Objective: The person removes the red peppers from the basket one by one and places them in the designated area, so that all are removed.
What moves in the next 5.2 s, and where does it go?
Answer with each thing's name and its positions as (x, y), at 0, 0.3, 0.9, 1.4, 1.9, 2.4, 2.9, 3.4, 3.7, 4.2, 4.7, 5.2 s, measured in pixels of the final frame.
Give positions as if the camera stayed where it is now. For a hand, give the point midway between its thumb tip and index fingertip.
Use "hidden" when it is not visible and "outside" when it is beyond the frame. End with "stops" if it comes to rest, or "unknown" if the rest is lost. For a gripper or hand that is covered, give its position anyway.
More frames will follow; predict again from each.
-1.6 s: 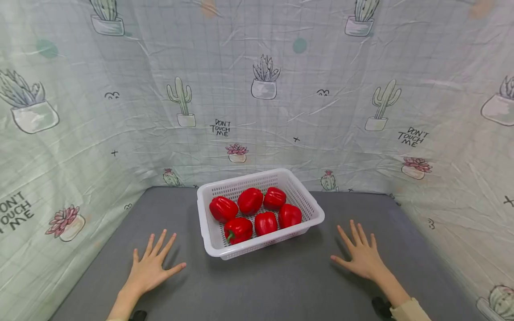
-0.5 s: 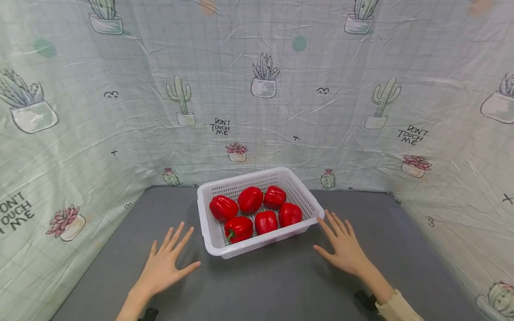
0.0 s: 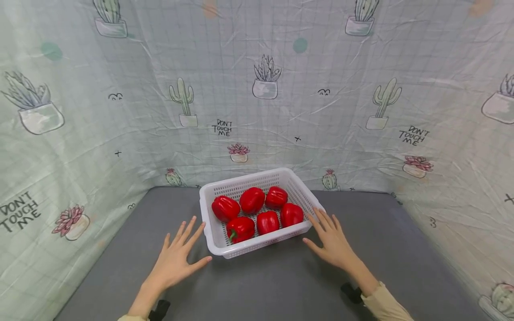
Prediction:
left hand: (206, 241) (213, 236) (225, 231) (224, 228) (219, 228) stops
right hand: (304, 229) (295, 224) (288, 213) (285, 205) (282, 206) (283, 209) (281, 210) (282, 210) (282, 212) (282, 215) (283, 210) (288, 208)

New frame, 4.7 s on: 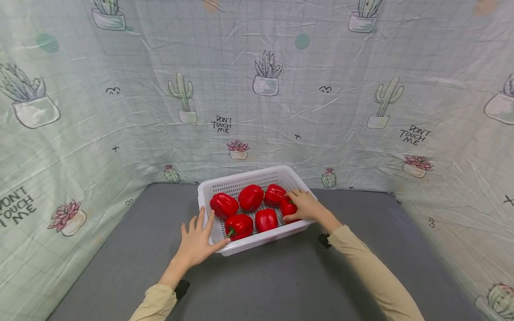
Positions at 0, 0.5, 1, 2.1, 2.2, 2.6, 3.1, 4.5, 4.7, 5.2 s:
red bell pepper: (290, 207) (294, 205) (303, 203) (324, 197) (327, 196) (338, 197) (346, 199) (336, 198) stops
right hand: (282, 208) (287, 206) (296, 204) (318, 198) (321, 197) (333, 197) (340, 199) (329, 195) stops

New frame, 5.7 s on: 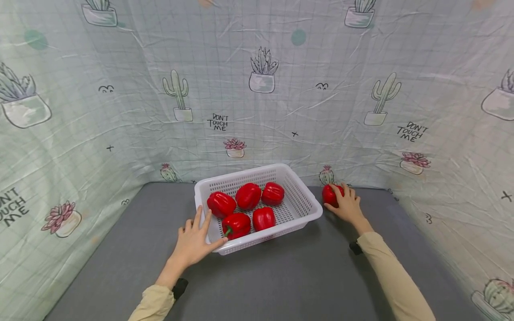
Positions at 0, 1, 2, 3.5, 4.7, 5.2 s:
right hand: (327, 195) (315, 202) (272, 208) (254, 211) (255, 215) (259, 214)

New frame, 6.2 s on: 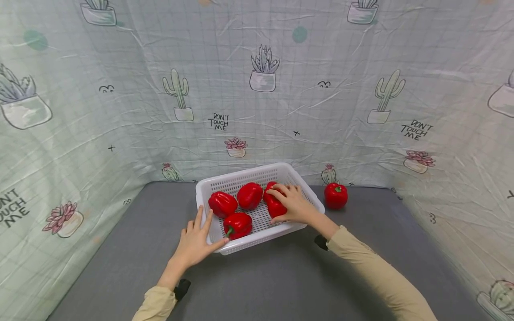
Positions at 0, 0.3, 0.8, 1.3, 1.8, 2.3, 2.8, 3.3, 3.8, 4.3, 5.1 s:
red bell pepper: (277, 205) (283, 203) (297, 202) (314, 203) (333, 202) (348, 201) (356, 200) stops
right hand: (267, 207) (272, 203) (287, 202) (307, 204) (326, 201) (342, 200) (350, 199) stops

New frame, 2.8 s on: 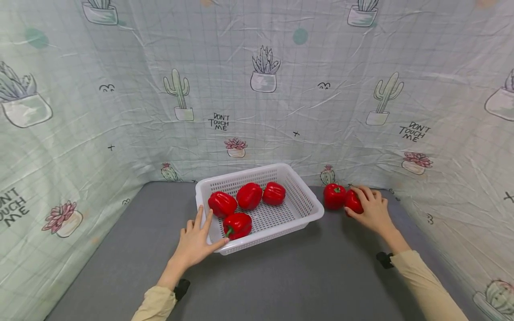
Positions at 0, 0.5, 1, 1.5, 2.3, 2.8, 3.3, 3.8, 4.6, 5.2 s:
right hand: (349, 199) (353, 197) (354, 196) (350, 196) (352, 199) (351, 198) (352, 199) (345, 199) (321, 203) (294, 195)

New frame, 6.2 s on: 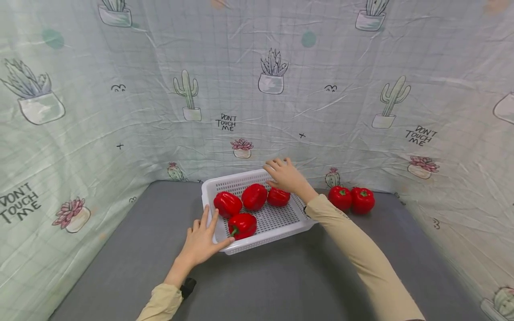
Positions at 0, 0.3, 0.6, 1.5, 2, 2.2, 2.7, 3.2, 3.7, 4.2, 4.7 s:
red bell pepper: (255, 197) (255, 197) (255, 197) (255, 199) (258, 197) (259, 194) (258, 193) (258, 191) (261, 192) (269, 196) (282, 197)
right hand: (263, 176) (254, 183) (248, 195) (254, 206) (254, 202) (254, 201) (252, 199) (253, 195) (256, 196) (263, 202) (275, 202)

